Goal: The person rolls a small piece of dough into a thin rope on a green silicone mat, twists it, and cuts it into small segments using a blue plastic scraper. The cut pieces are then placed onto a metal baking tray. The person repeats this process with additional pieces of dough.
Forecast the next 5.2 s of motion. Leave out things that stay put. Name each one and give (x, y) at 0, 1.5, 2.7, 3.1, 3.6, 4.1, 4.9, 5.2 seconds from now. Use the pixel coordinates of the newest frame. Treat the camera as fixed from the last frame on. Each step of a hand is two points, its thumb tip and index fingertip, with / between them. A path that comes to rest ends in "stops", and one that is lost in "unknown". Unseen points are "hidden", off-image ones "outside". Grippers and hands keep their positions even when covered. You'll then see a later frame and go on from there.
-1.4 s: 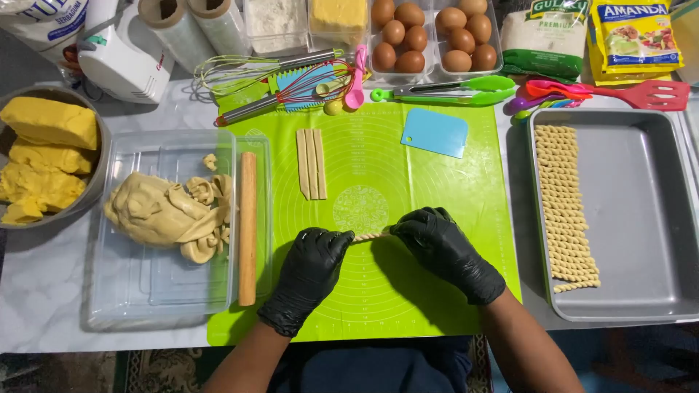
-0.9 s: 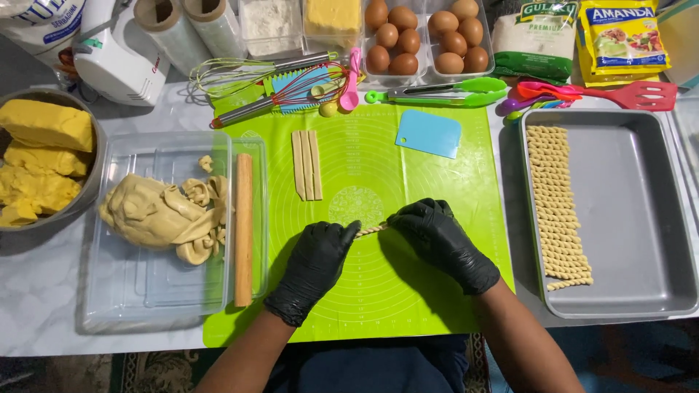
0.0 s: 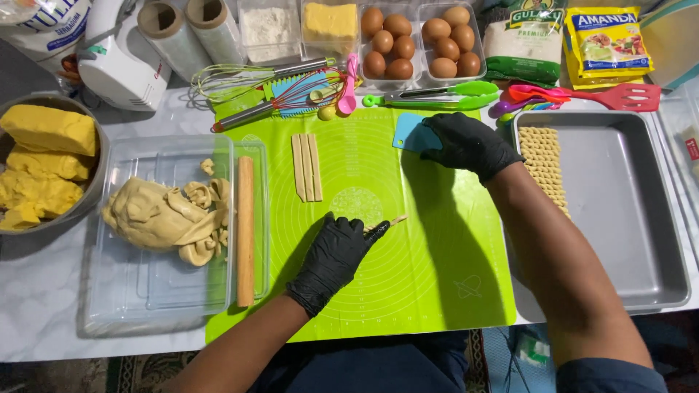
blue plastic dough scraper: (417, 133) (399, 187) (419, 165) (419, 165) (419, 165) (419, 165) (416, 167) (430, 131)
twisted dough rope: (380, 226) (370, 229) (484, 261) (581, 292) (581, 279) (581, 278) (567, 283) (567, 283)
left hand: (370, 245)/(367, 230) (375, 245)/(364, 232) (451, 260)/(444, 263) (555, 307)/(550, 296) (560, 279)/(554, 272) (567, 295)/(552, 273) (330, 155)/(333, 144) (364, 172)/(364, 160)
right hand: (420, 154)/(427, 127) (404, 230)/(404, 194) (516, 275)/(512, 261) (603, 299)/(597, 290) (583, 290)/(583, 285) (583, 288)/(587, 286) (429, 193)/(437, 152) (452, 148)/(448, 141)

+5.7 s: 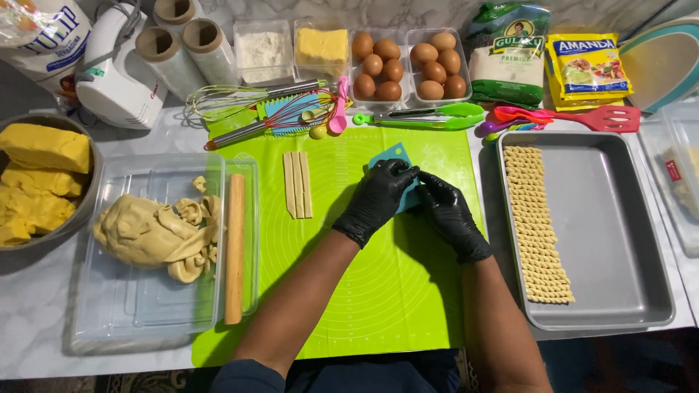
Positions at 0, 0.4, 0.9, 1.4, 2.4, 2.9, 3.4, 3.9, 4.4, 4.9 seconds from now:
blue plastic dough scraper: (400, 177) (400, 179) (419, 117) stops
thin dough strip: (306, 184) (306, 184) (306, 184) (306, 184) (358, 250) (351, 270) (351, 268) (358, 267) (360, 276) (357, 262)
left hand: (409, 178)/(418, 162) (325, 196)/(338, 179) (241, 184)/(249, 185) (304, 159)/(305, 152) (338, 242)/(344, 230) (336, 268)/(337, 263) (331, 270)/(329, 254) (379, 313)/(357, 255) (377, 336)/(355, 275) (380, 320)/(357, 262)
right hand: (416, 189)/(416, 174) (428, 180)/(424, 164) (457, 122)/(444, 114) (433, 160)/(425, 133) (371, 251)/(363, 245) (377, 274)/(366, 269) (397, 275)/(382, 259) (363, 297)/(366, 252) (370, 317)/(366, 276) (363, 300)/(362, 262)

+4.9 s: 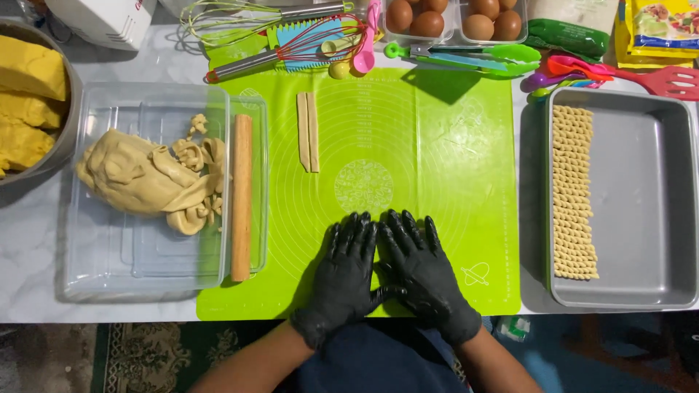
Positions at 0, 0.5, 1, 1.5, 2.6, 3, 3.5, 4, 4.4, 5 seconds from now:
thin dough strip: (377, 225) (382, 235) (392, 221) (392, 229) (394, 220) (395, 213) (393, 224) stops
left hand: (395, 286)/(375, 224) (394, 304)/(378, 234) (410, 273)/(391, 210) (405, 296)/(390, 231) (404, 265)/(388, 202) (395, 251)/(384, 194) (385, 291)/(364, 222) (390, 278)/(376, 215) (389, 280)/(378, 217) (394, 272)/(386, 214)
right hand: (378, 264)/(381, 225) (384, 273)/(382, 229) (389, 256)/(394, 211) (393, 274)/(398, 229) (396, 259)/(400, 207) (395, 242)/(407, 192) (403, 279)/(419, 227) (396, 260)/(418, 208) (407, 263)/(417, 215) (393, 260)/(402, 213)

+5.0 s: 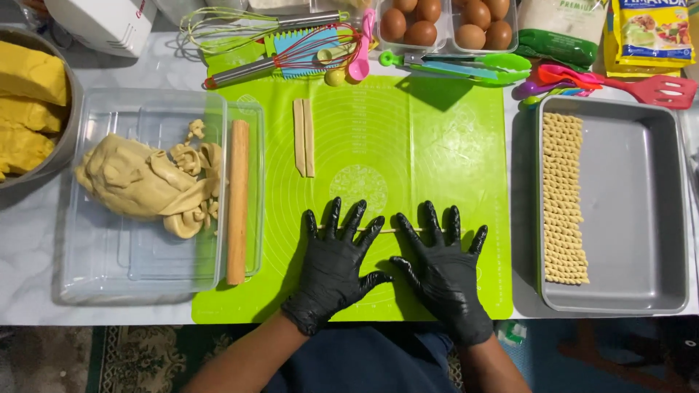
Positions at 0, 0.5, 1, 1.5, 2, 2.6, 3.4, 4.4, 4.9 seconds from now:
thin dough strip: (389, 230) (388, 235) (385, 222) (390, 224) (372, 212) (375, 184) (392, 224) (367, 195) (368, 193)
left hand: (389, 276)/(381, 218) (390, 293)/(381, 232) (365, 268)/(348, 208) (357, 276)/(337, 214) (359, 277)/(334, 218) (364, 280)/(337, 219) (306, 240)/(336, 216) (314, 245)/(327, 218) (308, 247)/(326, 218)
right hand: (388, 264)/(397, 217) (383, 277)/(390, 231) (402, 248)/(416, 202) (414, 282)/(436, 232) (398, 182)/(412, 138) (427, 97)/(421, 84) (470, 226)/(451, 210) (375, 133)/(389, 101) (412, 160)/(400, 149)

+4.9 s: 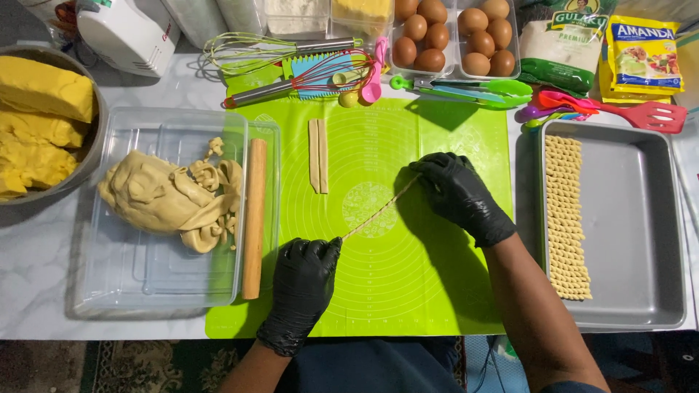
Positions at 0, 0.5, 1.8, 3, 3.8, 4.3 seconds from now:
thin dough strip: (380, 210) (401, 234) (374, 219) (387, 213) (397, 250) (414, 258)
left hand: (321, 262)/(338, 234) (331, 253)/(330, 244) (332, 256)/(333, 241) (332, 247)/(339, 236) (399, 251)/(392, 216) (353, 202)/(405, 194)
right hand: (423, 179)/(411, 168) (471, 214)/(469, 207) (393, 148)/(423, 162) (440, 170)/(442, 165) (417, 260)/(406, 253) (431, 257)/(415, 249)

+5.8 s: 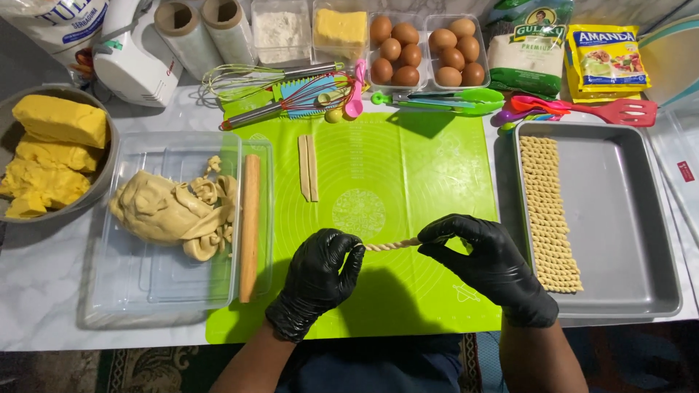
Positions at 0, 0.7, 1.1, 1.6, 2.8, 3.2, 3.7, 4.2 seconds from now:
blue plastic dough scraper: (437, 103) (437, 103) (437, 103) (437, 103) (407, 223) (396, 214) (418, 185) (418, 185)
thin dough strip: (390, 246) (365, 236) (363, 236) (372, 232) hidden hidden (370, 237) (366, 238)
left hand: (359, 247)/(356, 245) (345, 228)/(333, 224) (341, 240)/(337, 235) (345, 245)/(354, 238) (386, 231)/(380, 234) (385, 236)/(382, 232) (354, 255)/(358, 231) (349, 252)/(349, 242)
right hand: (420, 247)/(419, 240) (385, 238)/(386, 236) (390, 235)/(388, 232) (393, 232)/(392, 228) (412, 246)/(431, 212) (407, 253)/(405, 220) (403, 237)/(396, 223) (388, 240)/(386, 235)

